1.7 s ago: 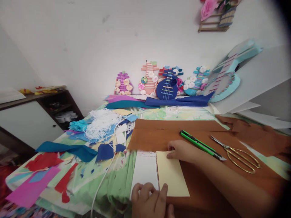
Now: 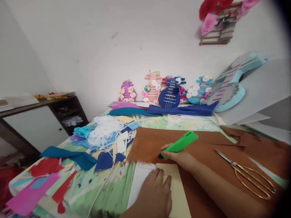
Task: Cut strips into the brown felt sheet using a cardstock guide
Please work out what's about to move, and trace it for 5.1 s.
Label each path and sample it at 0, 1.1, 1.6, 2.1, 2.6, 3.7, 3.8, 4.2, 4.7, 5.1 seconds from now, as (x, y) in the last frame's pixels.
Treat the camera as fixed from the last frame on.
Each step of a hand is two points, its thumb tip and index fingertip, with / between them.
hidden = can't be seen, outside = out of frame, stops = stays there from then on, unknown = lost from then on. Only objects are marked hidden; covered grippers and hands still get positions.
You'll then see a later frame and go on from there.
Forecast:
green and black utility knife: (179, 145) (177, 147) (179, 148) (186, 143) (192, 140) (179, 150) (179, 150) (180, 151) (180, 150) (188, 138)
right hand: (162, 152)/(162, 150) (161, 159)/(161, 157) (162, 160)/(161, 158) (172, 150)/(166, 145) (171, 141)/(174, 141) (163, 158)/(160, 156) (162, 158)/(160, 156) (162, 159)/(161, 154) (163, 158)/(162, 153) (173, 143)/(177, 140)

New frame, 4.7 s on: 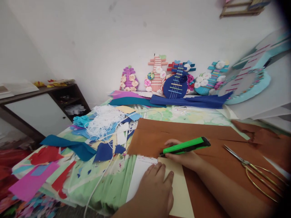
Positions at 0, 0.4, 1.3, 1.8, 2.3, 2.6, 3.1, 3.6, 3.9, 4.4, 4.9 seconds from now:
green and black utility knife: (186, 147) (198, 134) (198, 134) (201, 132) (190, 136) (193, 141) (190, 144) (189, 144) (189, 145) (187, 144) (191, 143)
right hand: (166, 154)/(166, 148) (179, 139)/(183, 136) (203, 122)/(194, 131) (202, 125)/(198, 127) (190, 132)/(185, 133) (174, 148)/(175, 143) (166, 151)/(166, 145) (165, 152)/(166, 147) (165, 152)/(169, 153) (164, 153)/(170, 155) (167, 152)/(171, 155)

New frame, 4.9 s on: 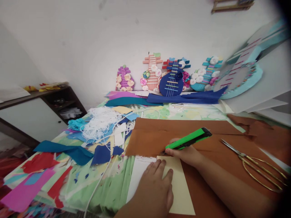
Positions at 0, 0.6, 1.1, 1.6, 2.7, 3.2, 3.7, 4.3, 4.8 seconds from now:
green and black utility knife: (188, 140) (189, 139) (190, 140) (190, 140) (193, 140) (193, 139) (194, 136) (196, 136) (196, 135)
right hand: (165, 150)/(170, 153) (166, 150)/(171, 152) (166, 151)/(173, 152) (167, 153)/(173, 153) (172, 152)/(176, 152) (173, 154)/(178, 153) (176, 152)/(181, 152) (178, 150)/(184, 149) (179, 151)/(185, 149)

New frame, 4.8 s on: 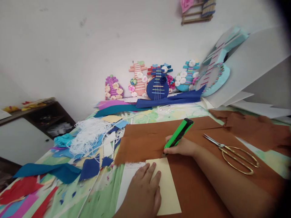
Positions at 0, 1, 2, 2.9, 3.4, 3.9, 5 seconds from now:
green and black utility knife: (178, 134) (178, 134) (198, 146) (194, 151) (197, 151) (196, 145) (193, 142)
left hand: (157, 186)/(161, 173) (157, 187)/(161, 172) (175, 185)/(167, 169) (177, 188)/(169, 162) stops
right hand: (164, 151)/(171, 149) (166, 152)/(174, 149) (173, 152)/(178, 153) (167, 154)/(177, 156) stops

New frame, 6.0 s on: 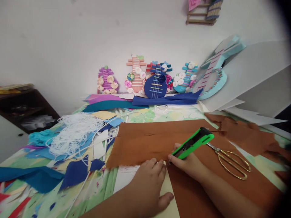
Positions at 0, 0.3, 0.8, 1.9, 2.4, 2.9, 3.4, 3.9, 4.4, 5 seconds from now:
green and black utility knife: (192, 144) (190, 149) (191, 151) (190, 145) (188, 149) (191, 150) (190, 148) (191, 149) (190, 145) (190, 150)
right hand: (168, 155)/(177, 157) (167, 159)/(176, 160) (166, 159)/(174, 160) (167, 158)/(177, 159) (166, 161)/(177, 162) (167, 162)/(178, 161) (166, 162)/(177, 160) (166, 161)/(178, 160) (167, 160)/(178, 160) (167, 164)/(177, 163)

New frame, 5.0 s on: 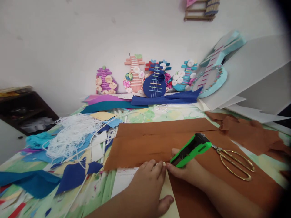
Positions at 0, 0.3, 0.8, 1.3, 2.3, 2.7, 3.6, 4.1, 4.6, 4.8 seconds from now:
green and black utility knife: (191, 151) (190, 145) (188, 149) (188, 150) (184, 149) (187, 145) (185, 149) (184, 150) (185, 147) (188, 146)

